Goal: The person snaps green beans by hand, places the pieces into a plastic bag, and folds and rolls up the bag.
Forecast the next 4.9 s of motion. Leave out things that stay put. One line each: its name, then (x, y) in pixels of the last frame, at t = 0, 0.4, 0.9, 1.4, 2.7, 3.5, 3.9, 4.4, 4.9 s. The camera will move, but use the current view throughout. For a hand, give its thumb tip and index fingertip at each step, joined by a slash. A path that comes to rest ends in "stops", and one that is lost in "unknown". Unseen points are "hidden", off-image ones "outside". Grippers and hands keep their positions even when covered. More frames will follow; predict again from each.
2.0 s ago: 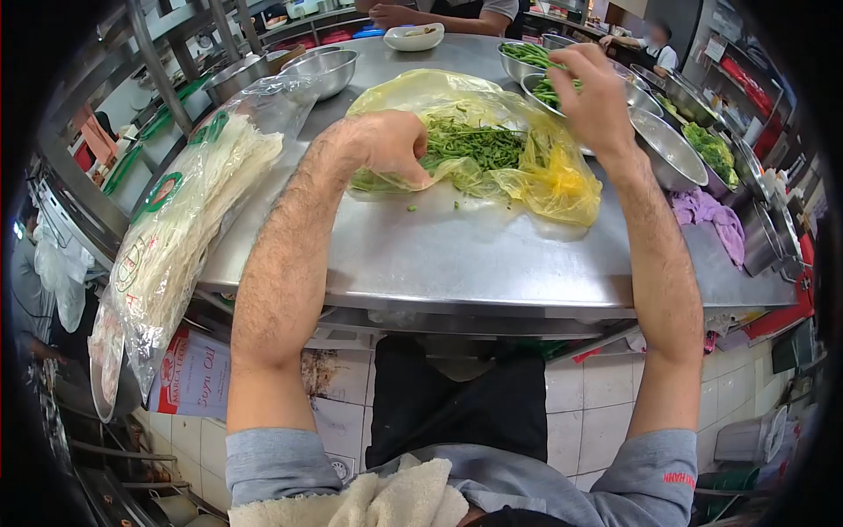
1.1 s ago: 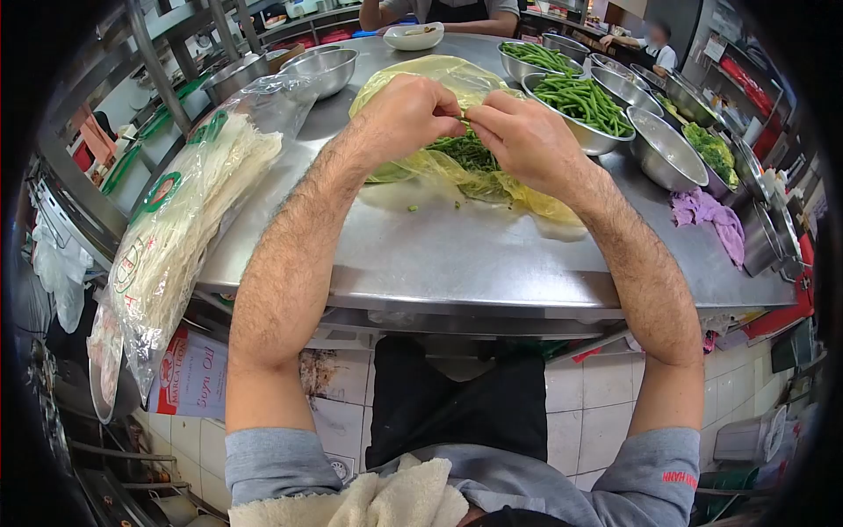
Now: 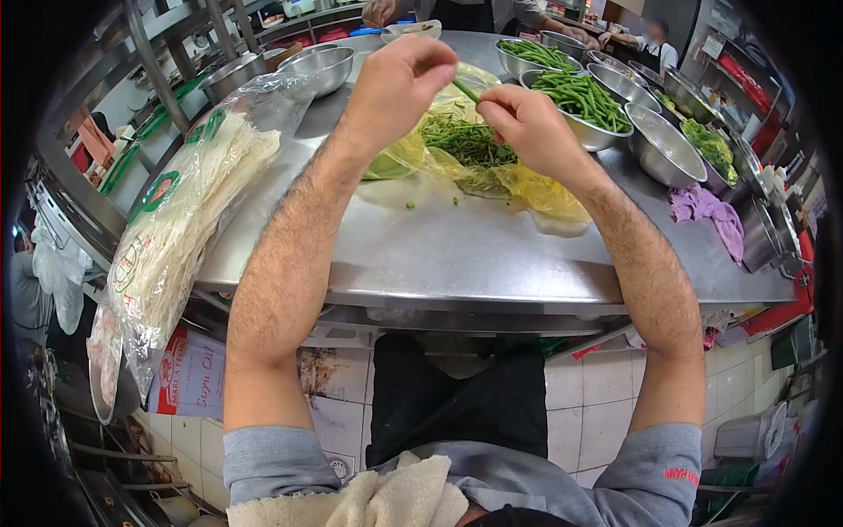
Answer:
green bean: (468, 91) (482, 90) (463, 99) (476, 75) (485, 103) (456, 75) (470, 70) (485, 84) (479, 85)
left hand: (453, 68)/(449, 59) (479, 97)/(474, 91) (463, 77)/(451, 79) (472, 67)/(468, 69) (479, 110)/(478, 101) (441, 24)/(437, 8) (424, 31)/(415, 19) (470, 96)/(461, 93) (484, 117)/(476, 113)
right hand: (480, 106)/(482, 110) (486, 97)/(487, 107) (474, 131)/(477, 120) (485, 100)/(484, 84) (491, 105)/(494, 104) (458, 124)/(454, 115) (499, 85)/(495, 87) (502, 93)/(495, 89) (494, 108)/(489, 105)

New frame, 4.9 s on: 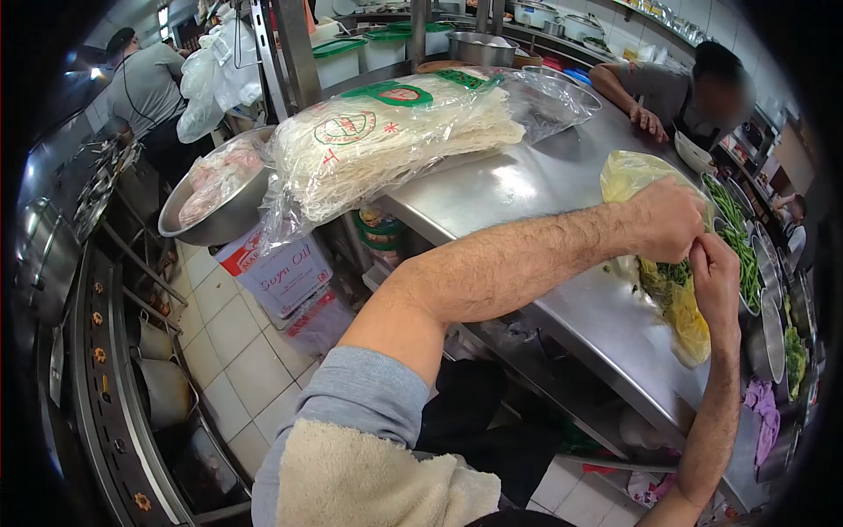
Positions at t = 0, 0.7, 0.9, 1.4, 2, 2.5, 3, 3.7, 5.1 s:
yellow plastic bag of bean trimmings: (661, 266) (661, 266) (661, 266) (672, 256) (655, 245) (653, 243) (655, 247) (671, 252) (691, 273)
green bean: (699, 218) (695, 216) (704, 208) (750, 255) hidden hidden hidden hidden hidden
green bean: hidden hidden hidden hidden hidden hidden hidden (654, 189) (703, 230)
left hand: (691, 244)/(686, 236) (707, 185)/(700, 170) (711, 189)/(708, 176) (660, 222)/(655, 217) (609, 225)/(623, 209) (597, 210)/(604, 202) (609, 221)/(616, 214) (640, 191)/(657, 181) (700, 229)/(698, 225)
right hand: (698, 241)/(694, 235) (699, 241)/(704, 212) (698, 234)/(699, 211) (756, 259)/(756, 258) (671, 267)/(669, 259) (672, 270)/(671, 261) (669, 270)/(668, 260) (672, 265)/(672, 250) (709, 234)/(700, 241)

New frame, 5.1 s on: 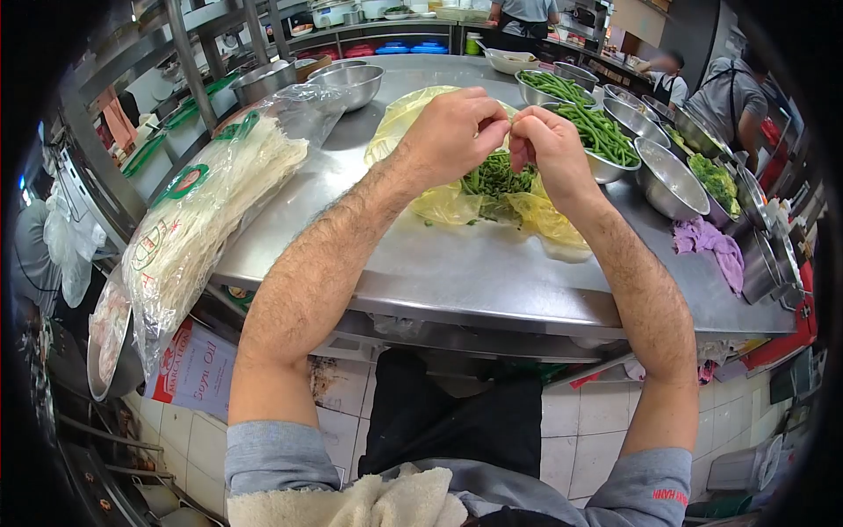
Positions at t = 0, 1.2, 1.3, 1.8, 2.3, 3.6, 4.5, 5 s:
green bean: (508, 124) (512, 113) (514, 110) (511, 106) (596, 110) hidden hidden hidden
left hand: (503, 126)/(500, 123) (502, 121)/(501, 117) (503, 113)/(499, 108) (497, 96)/(493, 96) (427, 172)/(422, 162) (480, 149)/(481, 129) (500, 125)/(496, 124) (463, 180)/(455, 176)
right hand: (519, 124)/(512, 137) (520, 125)/(512, 135) (509, 138)/(501, 148) (518, 127)/(509, 94) (605, 113)/(601, 100) (497, 153)/(498, 145) (497, 140)/(495, 137) (523, 166)/(530, 159)

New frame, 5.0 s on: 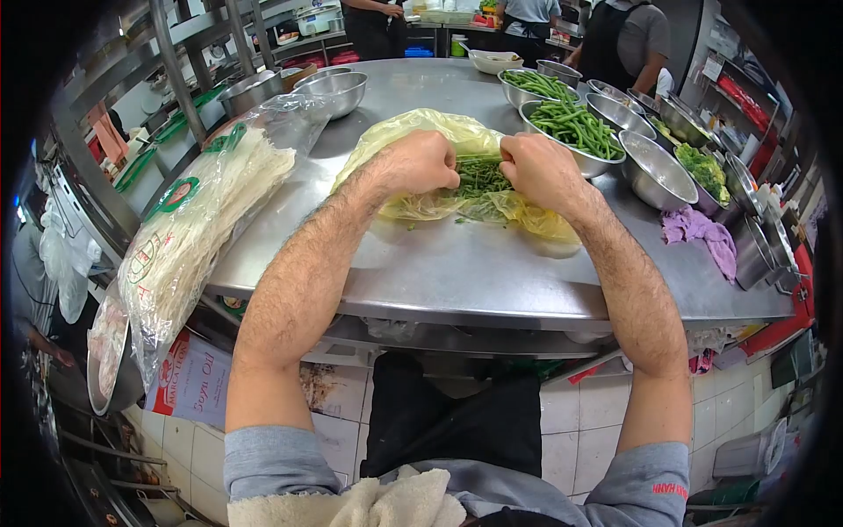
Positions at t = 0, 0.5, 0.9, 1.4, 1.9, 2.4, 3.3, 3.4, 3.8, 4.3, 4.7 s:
green bean: hidden (474, 143) (486, 123) (472, 101) (453, 96) (462, 114) hidden hidden hidden hidden hidden
left hand: (448, 182)/(440, 178) (463, 147)/(462, 137) (478, 133)/(475, 128) (478, 114)/(469, 110) (462, 111)/(448, 87) (485, 134)/(467, 108) (424, 164)/(431, 157) (427, 163)/(431, 157) (430, 157)/(427, 152) (440, 147)/(438, 139) (443, 162)/(450, 110)
right hand: (506, 165)/(513, 158) (488, 152)/(489, 148) (491, 124)/(487, 134) (475, 131)/(472, 147) (493, 169)/(501, 156) (478, 143)/(470, 113) (502, 173)/(498, 168) (513, 174)/(508, 166) (498, 176)/(483, 160) (496, 158)/(485, 143) (504, 175)/(497, 144)

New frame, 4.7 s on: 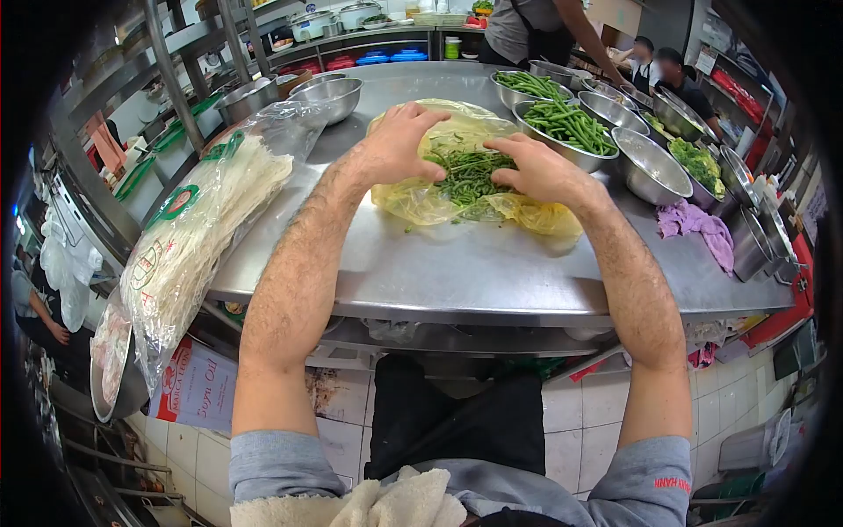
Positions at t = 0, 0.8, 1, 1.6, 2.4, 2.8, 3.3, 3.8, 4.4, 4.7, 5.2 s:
yellow plastic bag of bean trimmings: (468, 171) (473, 143) (487, 172) (468, 170) (465, 181) (450, 180) (469, 171) (478, 167) (489, 166) (483, 183) (478, 191)
small bunch of green beans: hidden hidden hidden hidden hidden hidden hidden hidden (430, 191) (452, 150) (474, 118)
left hand: (438, 164)/(443, 113) (416, 123)/(418, 122) (426, 163)/(427, 161) (379, 185)/(405, 117) (388, 201)/(405, 118) (375, 203)/(408, 128) (377, 184)/(409, 136) (397, 188)/(424, 128) (408, 183)/(433, 138) (396, 161)/(416, 121) (437, 133)/(432, 87)
right hand: (498, 176)/(491, 144) (513, 129)/(497, 115) (508, 167)/(494, 166) (436, 204)/(424, 193) (429, 167)/(415, 159) (449, 183)/(439, 184) (422, 197)/(403, 183) (439, 202)/(427, 197) (439, 198)/(428, 192) (442, 176)/(444, 173) (473, 89)/(469, 116)

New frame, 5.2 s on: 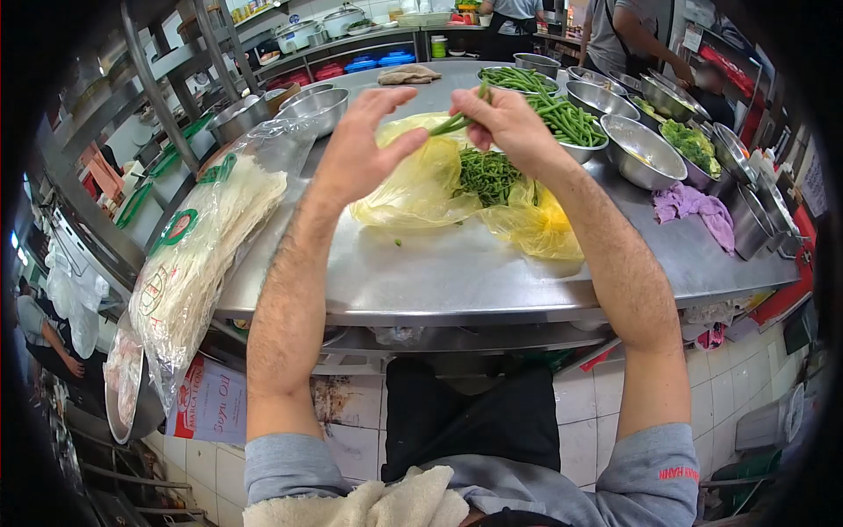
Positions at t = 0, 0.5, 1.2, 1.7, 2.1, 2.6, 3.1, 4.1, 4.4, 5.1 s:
small bunch of green beans: (457, 121) (423, 130) (428, 134) (433, 134) (426, 130) (440, 121) (423, 89) (465, 105) stops
left hand: (421, 140)/(412, 95) (420, 144)/(415, 136) (429, 144)/(423, 133) (430, 146)/(428, 138) (423, 140)/(418, 138) (436, 133)/(436, 123) (412, 42)/(422, 48) (461, 119)/(468, 85) (463, 123)/(462, 113) (464, 116)/(457, 110)
right hand: (453, 93)/(452, 120) (443, 126)/(440, 118) (437, 141)/(437, 140) (443, 137)/(439, 135) (446, 132)/(444, 124) (448, 120)/(450, 134) (445, 104)/(432, 103) (474, 109)/(473, 105) (466, 113)/(458, 108) (477, 111)/(474, 112)

